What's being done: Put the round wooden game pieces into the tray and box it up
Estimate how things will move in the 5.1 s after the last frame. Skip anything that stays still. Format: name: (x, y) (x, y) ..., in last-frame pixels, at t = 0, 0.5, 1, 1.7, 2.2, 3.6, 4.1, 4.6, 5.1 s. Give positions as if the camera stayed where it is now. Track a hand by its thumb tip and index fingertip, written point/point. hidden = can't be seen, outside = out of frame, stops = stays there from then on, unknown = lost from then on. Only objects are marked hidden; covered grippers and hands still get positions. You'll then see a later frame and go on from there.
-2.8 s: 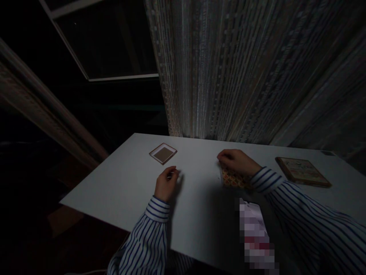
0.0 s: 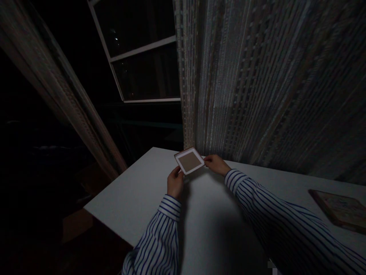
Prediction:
printed square chess box lid: (189, 160) (204, 161) (223, 164) (242, 172) (250, 178) (262, 186) (263, 186) (258, 191) (259, 194)
left hand: (183, 171)/(183, 165) (196, 172)/(196, 164) (211, 175)/(210, 167) (226, 181)/(223, 173) (232, 188)/(228, 179) (242, 198)/(237, 189) (235, 191)/(231, 187) (227, 186)/(228, 185) (230, 186)/(233, 185)
right hand: (206, 164)/(202, 164) (221, 165)/(216, 165) (239, 170)/(234, 168) (260, 184)/(255, 180) (268, 194)/(265, 190) (285, 212)/(280, 204) (291, 213)/(285, 203) (289, 217)/(284, 203) (288, 218)/(282, 203)

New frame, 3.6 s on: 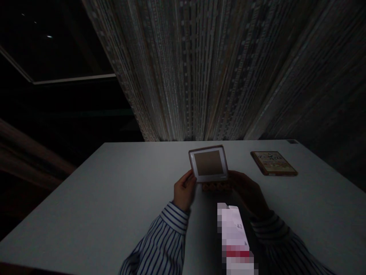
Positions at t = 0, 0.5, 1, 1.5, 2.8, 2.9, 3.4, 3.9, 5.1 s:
printed square chess box lid: (209, 163) (210, 163) (205, 170) (205, 173) (207, 178) (207, 179) (207, 176) (210, 180) (216, 170)
left hand: (197, 177)/(194, 170) (188, 173)/(188, 169) (181, 171)/(184, 168) (183, 171)/(187, 168) (187, 173)/(191, 176) (187, 174)/(191, 176) (187, 175)/(191, 173) (189, 176)/(192, 173) (201, 184)/(198, 176)
right hand: (229, 180)/(227, 173) (234, 180)/(230, 172) (232, 183)/(228, 173) (232, 184)/(226, 174) (231, 185)/(225, 177) (231, 184)/(225, 176) (235, 181)/(229, 172) (232, 178)/(228, 173) (237, 175)/(235, 170)

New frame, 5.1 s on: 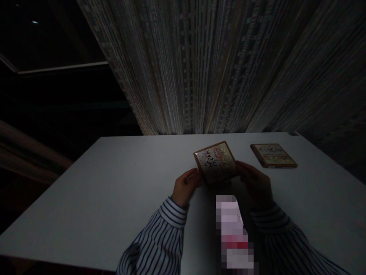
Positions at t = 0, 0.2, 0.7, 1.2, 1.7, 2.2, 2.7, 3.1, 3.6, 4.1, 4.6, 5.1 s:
printed square chess box lid: (216, 163) (216, 162) (213, 161) (211, 162) (210, 163) (213, 169) (212, 172) (211, 172) (212, 162) stops
left hand: (201, 177)/(197, 170) (207, 184)/(203, 172) (205, 181)/(198, 169) (201, 178)/(194, 166) (195, 172)/(192, 166) (193, 171)/(191, 167) (191, 171)/(191, 167) (189, 170)/(189, 166) (197, 174)/(189, 163) (202, 179)/(193, 163) (200, 176)/(195, 164) (200, 177)/(197, 165)
right hand: (238, 168)/(235, 163) (237, 167)/(235, 163) (234, 169)/(231, 164) (229, 173)/(228, 165) (228, 174)/(227, 165) (237, 169)/(235, 160) (235, 171)/(232, 166) (233, 172)/(229, 169) (235, 170)/(233, 165) (232, 173)/(231, 165) (229, 177)/(228, 162) (230, 179)/(228, 161)

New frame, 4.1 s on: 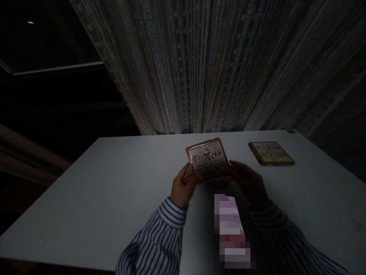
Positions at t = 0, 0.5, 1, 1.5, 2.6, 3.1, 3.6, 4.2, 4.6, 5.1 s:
printed square chess box lid: (208, 160) (209, 161) (210, 162) (212, 163) (212, 165) (212, 167) stops
left hand: (199, 178)/(191, 163) (197, 175)/(193, 163) (197, 176)/(194, 164) (204, 181)/(197, 163) (205, 184)/(203, 169) (205, 184)/(203, 169) stops
right hand: (229, 171)/(228, 163) (226, 175)/(225, 161) (227, 178)/(225, 160) (230, 180)/(226, 162) (229, 183)/(224, 169) (227, 180)/(222, 169) (227, 181)/(221, 170) (228, 182)/(221, 172) stops

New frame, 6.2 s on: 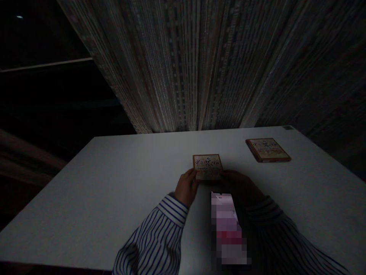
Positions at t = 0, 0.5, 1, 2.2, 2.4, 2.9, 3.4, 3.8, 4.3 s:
left hand: (198, 180)/(199, 170) (199, 172)/(198, 165) (203, 169)/(198, 157) (203, 169)/(200, 156) (203, 168)/(199, 157) (196, 169)/(193, 162) (197, 176)/(192, 167) (193, 168)/(191, 167) (195, 167)/(195, 170)
right hand: (222, 178)/(217, 175) (219, 180)/(213, 176) (219, 177)/(215, 172) (213, 167)/(213, 158) (217, 171)/(215, 160) (216, 171)/(215, 160) (218, 179)/(216, 167) (220, 170)/(217, 167) (221, 168)/(217, 167)

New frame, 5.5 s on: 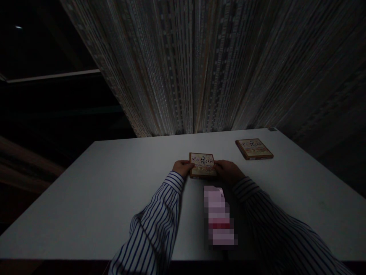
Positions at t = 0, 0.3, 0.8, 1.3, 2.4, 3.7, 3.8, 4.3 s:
printed square chess box lid: (203, 165) (202, 165) (202, 165) (199, 162) (204, 160) (239, 164) (241, 165) (256, 168)
left hand: (195, 165)/(192, 164) (196, 166)/(190, 164) (195, 165)/(190, 163) (192, 161)/(188, 161) (192, 159)/(193, 160) (225, 162)/(219, 164) (227, 162)/(221, 164) (240, 166)/(236, 169)
right hand: (214, 166)/(211, 164) (214, 166)/(212, 165) (214, 164)/(211, 162) (209, 159)/(208, 160) (215, 158)/(212, 157) (251, 163)/(252, 163) (254, 163)/(254, 163) (270, 166)/(268, 166)

